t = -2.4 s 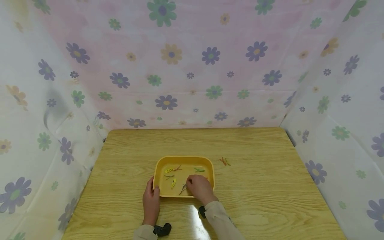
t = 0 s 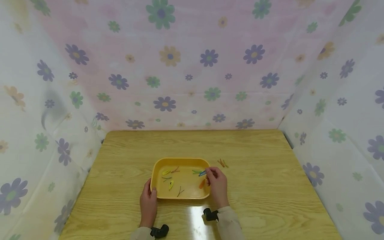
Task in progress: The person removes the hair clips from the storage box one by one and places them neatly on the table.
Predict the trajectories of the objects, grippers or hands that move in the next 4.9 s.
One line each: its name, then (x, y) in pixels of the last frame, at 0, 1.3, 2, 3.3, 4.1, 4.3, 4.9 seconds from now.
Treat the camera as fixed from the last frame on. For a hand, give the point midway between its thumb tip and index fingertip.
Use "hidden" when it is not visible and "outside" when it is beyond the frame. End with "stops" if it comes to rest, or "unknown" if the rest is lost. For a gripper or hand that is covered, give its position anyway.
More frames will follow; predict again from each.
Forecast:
blue hair clip: (203, 173) (213, 172) (216, 172) (218, 170) (219, 166) stops
right hand: (210, 170) (221, 170) (223, 174) (226, 172) (227, 169) stops

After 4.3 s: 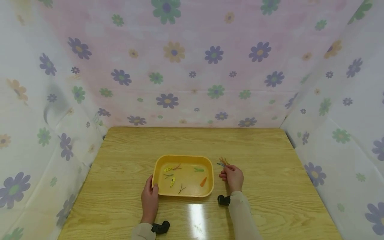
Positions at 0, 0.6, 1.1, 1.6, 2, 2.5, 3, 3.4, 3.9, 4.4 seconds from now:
right hand: (229, 167) (230, 167) (235, 168) (229, 167) (226, 166) (219, 166) (212, 168) (207, 170) (201, 174) (193, 180)

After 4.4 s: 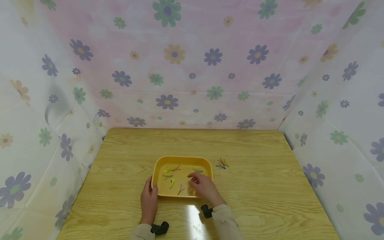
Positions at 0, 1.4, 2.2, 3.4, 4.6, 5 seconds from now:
dark red hair clip: (181, 190) (181, 190) (180, 190) (181, 191) (183, 186) (183, 179)
right hand: (192, 181) (182, 189) (184, 189) (186, 190) (188, 183) (187, 178)

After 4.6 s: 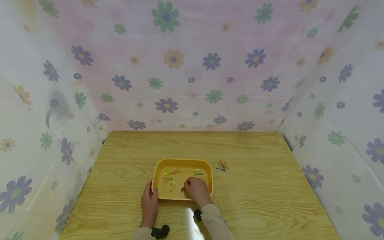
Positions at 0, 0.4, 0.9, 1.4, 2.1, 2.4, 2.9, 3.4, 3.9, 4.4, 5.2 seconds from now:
dark red hair clip: (183, 189) (184, 181) (190, 180) (190, 180) (197, 174) (201, 173) (210, 173) (212, 171) (217, 170) (224, 171) (231, 168)
right hand: (188, 186) (187, 181) (194, 178) (196, 178) (204, 172) (207, 171) (216, 168) (219, 171) (219, 172) (227, 175) (233, 172)

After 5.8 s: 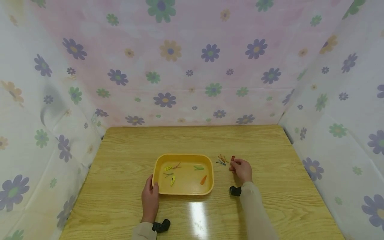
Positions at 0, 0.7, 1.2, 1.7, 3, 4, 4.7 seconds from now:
right hand: (235, 162) (234, 160) (233, 160) (232, 161) (233, 160) (213, 165) (204, 165)

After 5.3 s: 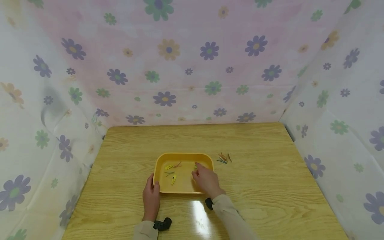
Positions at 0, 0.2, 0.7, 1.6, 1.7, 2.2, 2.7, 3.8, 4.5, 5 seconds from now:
right hand: (197, 169) (198, 169) (198, 171) (199, 176) (198, 175) (198, 176) (198, 177) (195, 173) (195, 171) (197, 167)

